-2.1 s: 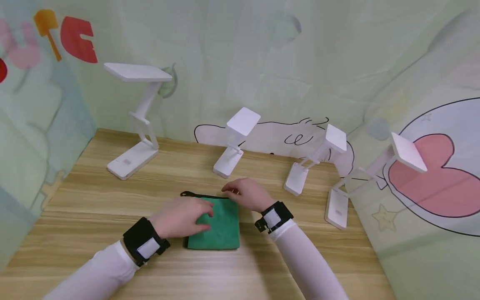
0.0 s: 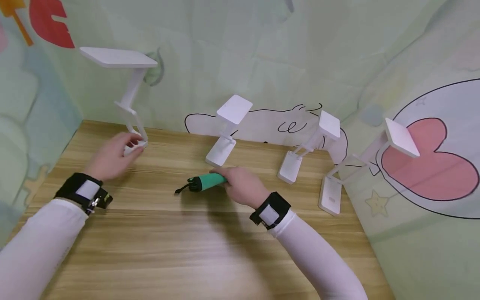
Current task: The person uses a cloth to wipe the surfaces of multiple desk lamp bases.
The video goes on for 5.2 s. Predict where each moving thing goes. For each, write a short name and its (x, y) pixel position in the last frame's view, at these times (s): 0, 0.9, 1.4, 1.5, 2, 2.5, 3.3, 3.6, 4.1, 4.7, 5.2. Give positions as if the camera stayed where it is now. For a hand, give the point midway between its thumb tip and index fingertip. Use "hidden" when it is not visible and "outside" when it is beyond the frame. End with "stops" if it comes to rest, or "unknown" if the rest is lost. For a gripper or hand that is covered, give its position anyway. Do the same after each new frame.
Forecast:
green cloth with black trim: (209, 181) (217, 167) (211, 161) (210, 158) (201, 150) (172, 180) (165, 169) (173, 176) (164, 188) (164, 171) (176, 180)
large white folding desk lamp: (126, 109) (124, 108) (129, 112) (129, 113) (146, 122) (164, 127) stops
left hand: (150, 144) (128, 107) (128, 112) (129, 114) (145, 125) (164, 131) (162, 134) stops
right hand: (222, 178) (228, 166) (222, 161) (222, 158) (213, 152) (173, 187) (167, 174) (175, 180) (166, 196) (164, 178) (179, 185)

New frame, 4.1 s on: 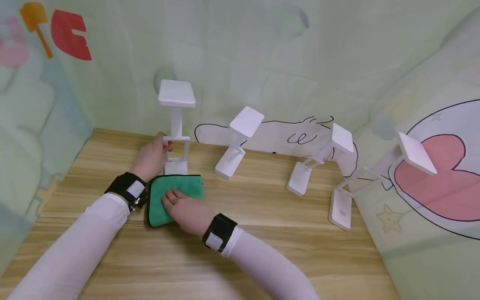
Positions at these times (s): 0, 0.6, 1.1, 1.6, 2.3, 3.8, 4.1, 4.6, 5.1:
green cloth with black trim: (175, 198) (174, 181) (187, 190) (170, 202) (173, 180) (170, 190) (172, 180) (180, 179) (189, 189)
right hand: (176, 205) (174, 187) (189, 195) (174, 209) (174, 187) (172, 197) (172, 185) (182, 182) (190, 192)

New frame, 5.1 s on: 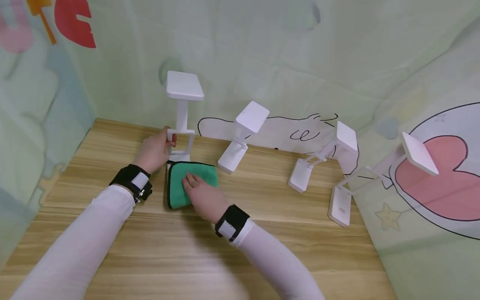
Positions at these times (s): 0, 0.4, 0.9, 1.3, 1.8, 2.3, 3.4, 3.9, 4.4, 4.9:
green cloth with black trim: (192, 183) (185, 197) (174, 190) (173, 176) (180, 172) (190, 178) (173, 184) (178, 173) (185, 179) (177, 190)
right hand: (193, 186) (185, 200) (172, 196) (172, 181) (182, 176) (194, 182) (175, 189) (174, 180) (188, 181) (179, 194)

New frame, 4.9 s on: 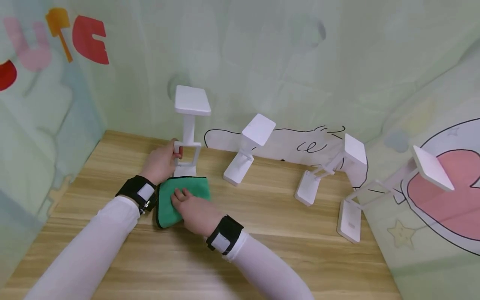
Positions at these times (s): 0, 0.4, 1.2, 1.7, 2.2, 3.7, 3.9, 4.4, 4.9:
green cloth with black trim: (183, 200) (179, 186) (195, 193) (186, 203) (176, 194) (197, 193) (197, 193) (203, 194) (206, 194)
large white folding desk lamp: (187, 144) (188, 144) (188, 143) (188, 144) (188, 143) (180, 140) (169, 137) (139, 126) (137, 125)
left hand: (185, 153) (185, 154) (185, 153) (186, 153) (185, 152) (177, 149) (167, 145) (141, 135) (138, 129)
right hand: (185, 205) (178, 193) (198, 196) (189, 208) (178, 199) (206, 190) (208, 189) (215, 191) (217, 191)

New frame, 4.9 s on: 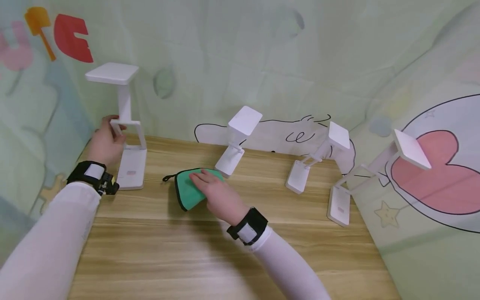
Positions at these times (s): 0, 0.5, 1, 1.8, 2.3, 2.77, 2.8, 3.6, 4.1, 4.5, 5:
green cloth with black trim: (197, 187) (194, 176) (203, 170) (207, 171) (206, 168) (207, 167) (207, 167) (208, 183) (212, 180) (211, 178) (208, 174)
small white folding desk lamp: (235, 145) (235, 145) (235, 145) (235, 145) (236, 146) (233, 146) (232, 147) (214, 155) stops
left hand: (126, 127) (169, 146) (209, 170) (200, 163) (199, 161) (200, 161) (200, 161) (204, 171) (213, 166) (215, 167) (208, 172)
right hand: (208, 183) (212, 170) (212, 154) (245, 160) (244, 149) (239, 151) (238, 151) (226, 161) (207, 179) (213, 180) (222, 179)

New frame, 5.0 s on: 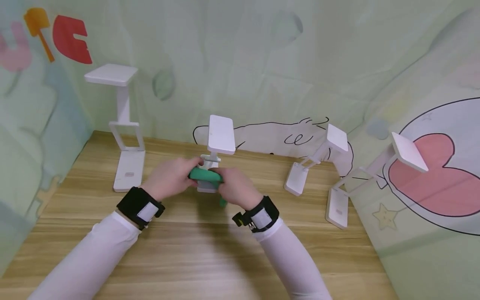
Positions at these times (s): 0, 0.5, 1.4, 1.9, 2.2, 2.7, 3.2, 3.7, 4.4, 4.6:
green cloth with black trim: (207, 176) (216, 178) (203, 184) (204, 178) (211, 179) (208, 187) (205, 179) (211, 181) (207, 191) (207, 191)
left hand: (206, 174) (206, 158) (217, 163) stops
right hand: (221, 181) (231, 174) (208, 188) (212, 181) (218, 182) (214, 192) (212, 182) (218, 185) (214, 197) (213, 197)

